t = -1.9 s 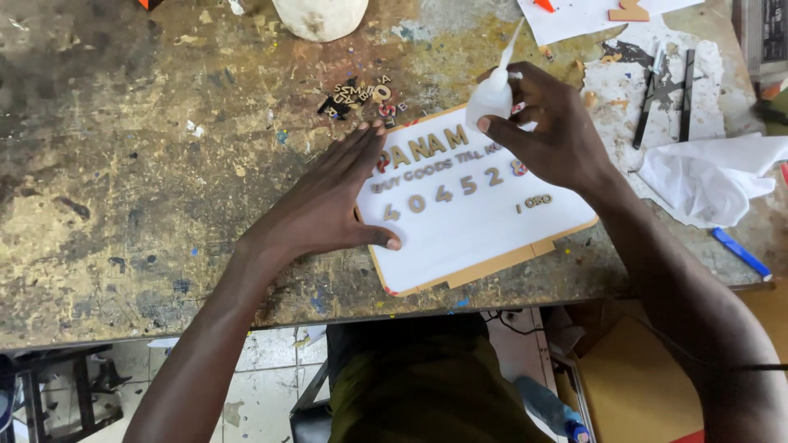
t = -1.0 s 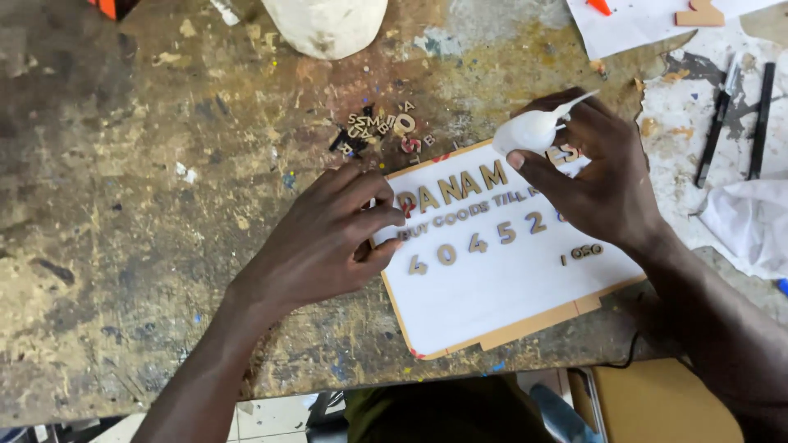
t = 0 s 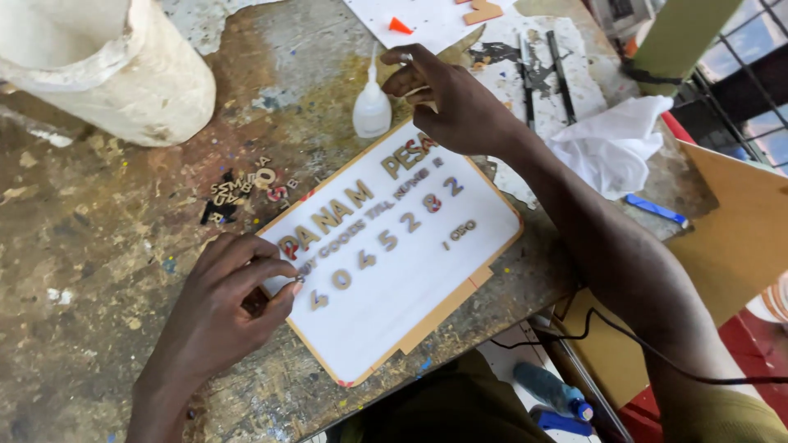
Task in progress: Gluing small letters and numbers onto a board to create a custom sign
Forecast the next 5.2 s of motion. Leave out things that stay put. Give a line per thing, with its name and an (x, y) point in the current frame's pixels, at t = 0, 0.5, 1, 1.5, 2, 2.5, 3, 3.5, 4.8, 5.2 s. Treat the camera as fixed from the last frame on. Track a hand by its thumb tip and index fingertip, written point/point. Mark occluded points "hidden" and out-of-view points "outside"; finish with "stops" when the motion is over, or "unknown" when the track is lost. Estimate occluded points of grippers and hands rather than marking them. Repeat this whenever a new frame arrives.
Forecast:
small cut-out letter B: (299, 278) (292, 275) (290, 271) (311, 192) (330, 217) (328, 229) (329, 235) (328, 231) (328, 220) (335, 222)
left hand: (294, 286)/(295, 275) (287, 284)/(285, 270) (284, 275)/(282, 262) (297, 197)/(308, 185) (327, 227)/(333, 211) (326, 231)/(318, 221) (283, 226)/(289, 226) (297, 232)/(301, 230) (322, 226)/(328, 213) (330, 230)/(334, 221)
right hand: (426, 111)/(384, 63) (449, 83)/(410, 48) (428, 102)/(406, 63) (339, 203)/(329, 192) (344, 215)/(338, 212) (339, 233)/(336, 223) (342, 242)/(340, 238) (342, 239)/(338, 231) (340, 224)/(332, 209) (346, 222)/(337, 217)

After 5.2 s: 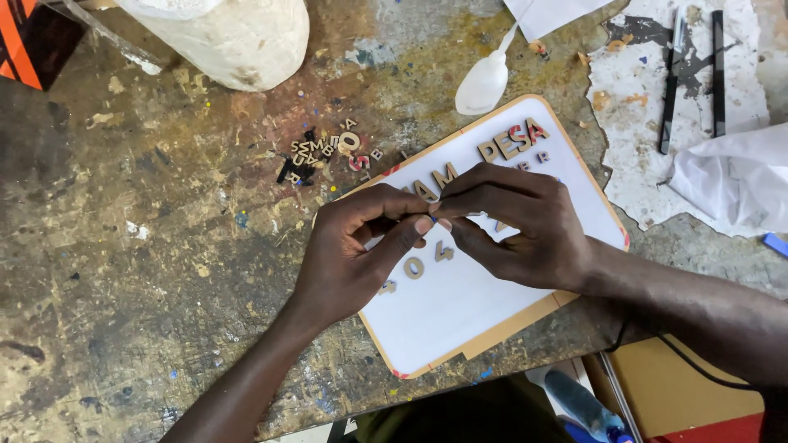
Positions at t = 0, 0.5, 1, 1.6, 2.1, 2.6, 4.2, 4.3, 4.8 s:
small cut-out letter B: (433, 217) (433, 222) (433, 224) (436, 235) (439, 232) (436, 227) (391, 188) (387, 187) (424, 221)
left hand: (426, 223)/(429, 213) (427, 227)/(427, 219) (427, 230)/(429, 221) (433, 239)/(432, 240) (432, 238)/(432, 224) (431, 238)/(429, 227) (385, 196)/(387, 184) (383, 195)/(386, 184) (416, 228)/(414, 218)
right hand: (447, 219)/(438, 212) (447, 225)/(442, 216) (443, 228)/(441, 220) (447, 239)/(446, 234) (450, 228)/(448, 224) (448, 233)/(447, 223) (639, 17)/(664, 38) (635, 31)/(634, 27) (463, 212)/(457, 185)

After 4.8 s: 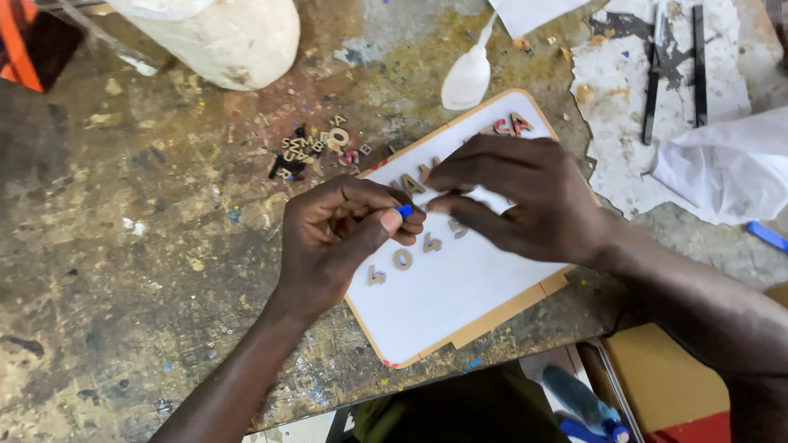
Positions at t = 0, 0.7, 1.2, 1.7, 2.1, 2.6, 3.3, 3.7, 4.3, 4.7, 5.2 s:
white squeeze glue bottle: (467, 78) (467, 78) (467, 78) (467, 78) (467, 78) (472, 95) (452, 155) (445, 194) (444, 197) stops
small cut-out letter B: (404, 210) (419, 221) (416, 216) (374, 181) (339, 168) (311, 190) hidden hidden hidden hidden hidden
left hand: (396, 216)/(395, 208) (414, 227)/(414, 221) (412, 226)/(406, 220) (371, 190)/(373, 180) (334, 170)/(348, 157) (309, 197)/(310, 180) (320, 243)/(319, 232) (315, 247)/(317, 243) stops
right hand: (440, 200)/(434, 174) (437, 217)/(428, 210) (436, 209)/(422, 209) (579, 15)/(582, 33) (481, 108)/(488, 43) (459, 116)/(465, 73) (438, 185)/(438, 158) (433, 218)/(432, 181) (431, 224)/(430, 183) stops

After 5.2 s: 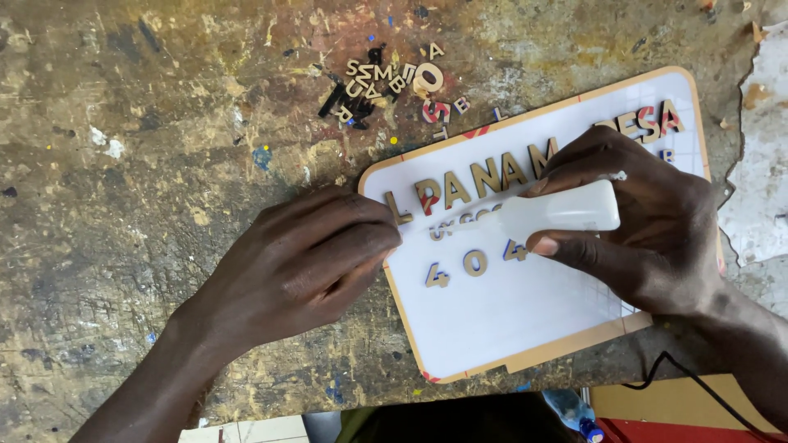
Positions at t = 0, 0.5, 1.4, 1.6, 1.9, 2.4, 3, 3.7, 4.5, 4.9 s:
white squeeze glue bottle: (558, 213) (561, 212) (567, 212) (569, 210) (573, 209) (569, 211) (573, 212) (570, 213) (622, 96) (580, 51)
left hand: (385, 246)/(392, 242) (386, 245)/(391, 242) (385, 248)/(392, 241) (385, 248)/(391, 241) (385, 246)/(389, 242) (386, 248)/(391, 242) (386, 247)/(390, 242) (388, 247)/(391, 243) (401, 246)/(399, 244) (408, 247)/(406, 245)
right hand: (531, 244)/(541, 187) (533, 243)/(541, 188) (536, 246)/(544, 188) (540, 245)/(546, 187) (544, 240)/(550, 183) (541, 241)/(549, 184) (544, 241)/(552, 180) (537, 247)/(548, 183) (583, 122)/(649, 58) (590, 70)/(667, 9)

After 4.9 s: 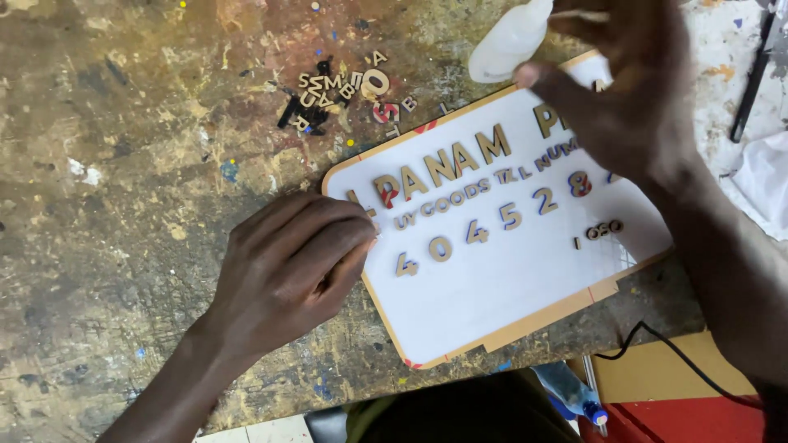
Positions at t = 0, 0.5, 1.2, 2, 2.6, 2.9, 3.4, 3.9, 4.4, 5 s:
white sign board with tan border: (502, 209) (502, 209) (509, 231) stops
small cut-out letter B: hidden hidden (373, 237) (376, 232) (376, 237) (377, 237) (386, 264) stops
left hand: (369, 236)/(368, 234) (380, 251)/(373, 245) (370, 246)/(363, 235) (369, 241)/(364, 230) (371, 248)/(337, 192) (374, 247)/(334, 204) (352, 229)/(340, 226) (360, 233)/(348, 233) stops
right hand: (523, 59)/outside (402, 246)/(396, 227) (473, 148)/(458, 134) (400, 239)/(387, 225) (405, 248)/(384, 233) (392, 246)/(382, 235) (386, 270)/(396, 262) (381, 270)/(382, 257) stops

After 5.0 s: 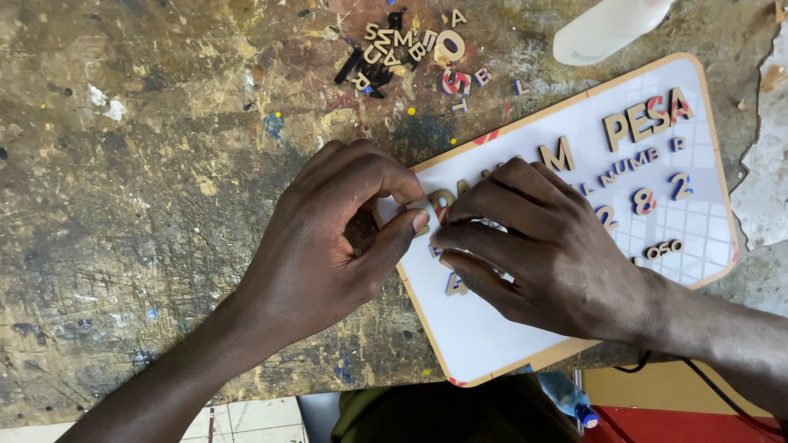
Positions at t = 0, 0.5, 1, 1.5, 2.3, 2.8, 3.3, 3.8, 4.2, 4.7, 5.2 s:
small cut-out letter U: (454, 240) (454, 240) (454, 240) (456, 242) (489, 221) (524, 191) (515, 209) (518, 222) (518, 227) (522, 233) (527, 239)
left hand: (420, 209)/(412, 207) (419, 208)/(412, 205) (423, 209)/(418, 208) (425, 205)/(419, 203) (484, 222)/(479, 210) (520, 203)/(524, 168) (510, 229)/(509, 202) (509, 232)/(517, 225) (506, 238)/(518, 232) (511, 244)/(526, 240) (518, 246)/(530, 249)
right hand: (439, 254)/(439, 240) (462, 243)/(455, 218) (528, 213)/(526, 188) (467, 252)/(469, 242) (528, 228)/(507, 205) (584, 209)/(581, 190) (567, 222)/(570, 203) (561, 225)/(563, 212) (563, 232)/(561, 219) (566, 239)/(564, 223) (577, 252)/(567, 236)

